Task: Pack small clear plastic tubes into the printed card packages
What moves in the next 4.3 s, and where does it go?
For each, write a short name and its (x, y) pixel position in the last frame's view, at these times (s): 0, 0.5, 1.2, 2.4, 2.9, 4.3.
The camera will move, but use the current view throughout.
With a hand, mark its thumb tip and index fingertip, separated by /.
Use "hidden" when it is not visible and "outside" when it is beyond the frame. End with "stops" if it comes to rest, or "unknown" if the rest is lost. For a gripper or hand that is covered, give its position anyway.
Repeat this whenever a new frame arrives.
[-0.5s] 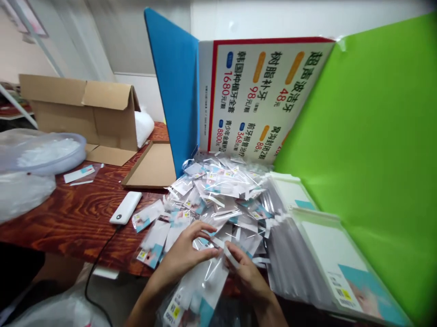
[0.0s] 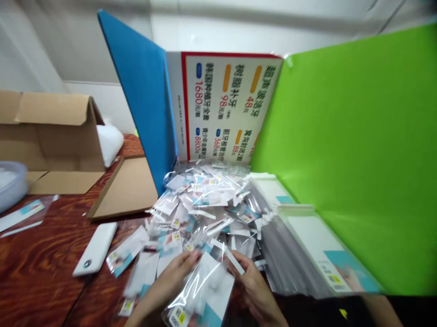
printed card package in clear sleeve: (203, 292) (204, 281) (214, 313) outside outside (207, 308)
left hand: (198, 255)/(203, 261) (184, 283)/(193, 278) (203, 289)/(209, 290) (235, 316)/(233, 298) (225, 318)/(228, 305) (195, 276)/(196, 270)
right hand: (226, 261)/(221, 263) (232, 253)/(227, 250) (215, 299)/(218, 292) outside outside/(258, 326) (275, 292)/(266, 281)

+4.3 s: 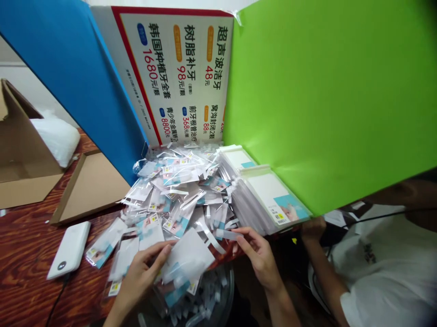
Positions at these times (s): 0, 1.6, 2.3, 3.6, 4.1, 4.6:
printed card package in clear sleeve: (184, 265) (189, 264) (181, 274) (177, 223) hidden hidden
small clear plastic tube: (227, 235) hidden (179, 233) hidden (188, 249) hidden
right hand: (238, 237)/(233, 232) (200, 255)/(193, 226) (194, 242)/(188, 216) (195, 225)/(199, 238) (188, 237)/(186, 240) (271, 282)/(267, 283)

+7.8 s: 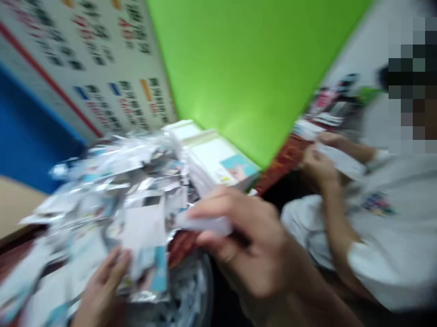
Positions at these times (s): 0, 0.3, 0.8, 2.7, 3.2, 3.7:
printed card package in clear sleeve: (145, 247) (104, 276) (104, 265) (143, 291) (154, 287) (126, 269)
small clear plastic tube: hidden (156, 187) (124, 218) hidden hidden hidden
left hand: (144, 254)/(158, 260) (74, 269)/(107, 251) (52, 297)/(97, 273) unknown

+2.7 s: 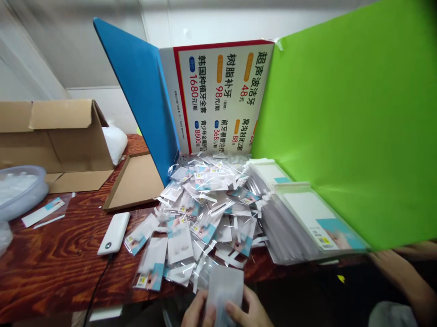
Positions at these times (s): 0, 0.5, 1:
printed card package in clear sleeve: (224, 291) (227, 293) (212, 265)
right hand: (236, 302)/(226, 279) (228, 288)/(226, 276) (212, 260)/(208, 254)

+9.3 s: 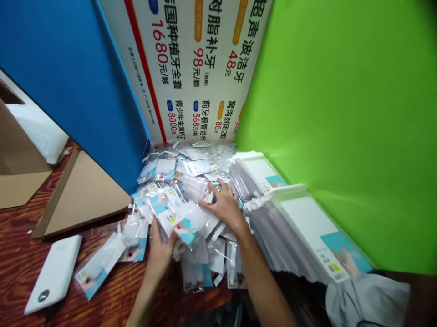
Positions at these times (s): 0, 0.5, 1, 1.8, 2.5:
bunch of filled card packages: (184, 216) (184, 216) (184, 216) (186, 209) (190, 192)
left hand: (175, 223)/(158, 210) (179, 231)/(166, 215) (171, 226)/(162, 212) (174, 220)/(168, 205) (174, 212)/(168, 196)
right hand: (200, 202)/(207, 181) (202, 204)/(208, 182) (205, 202)/(205, 185) (209, 194)/(207, 183) (218, 187)/(217, 173)

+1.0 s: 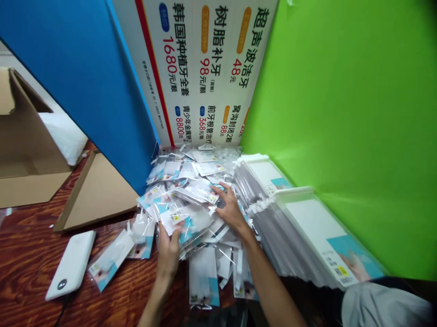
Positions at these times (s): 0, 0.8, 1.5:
bunch of filled card packages: (190, 216) (192, 209) (195, 192)
left hand: (177, 225)/(169, 212) (180, 218)/(174, 205) (180, 210)/(175, 195)
right hand: (210, 204)/(211, 187) (214, 195)/(212, 184) (222, 188)/(221, 174)

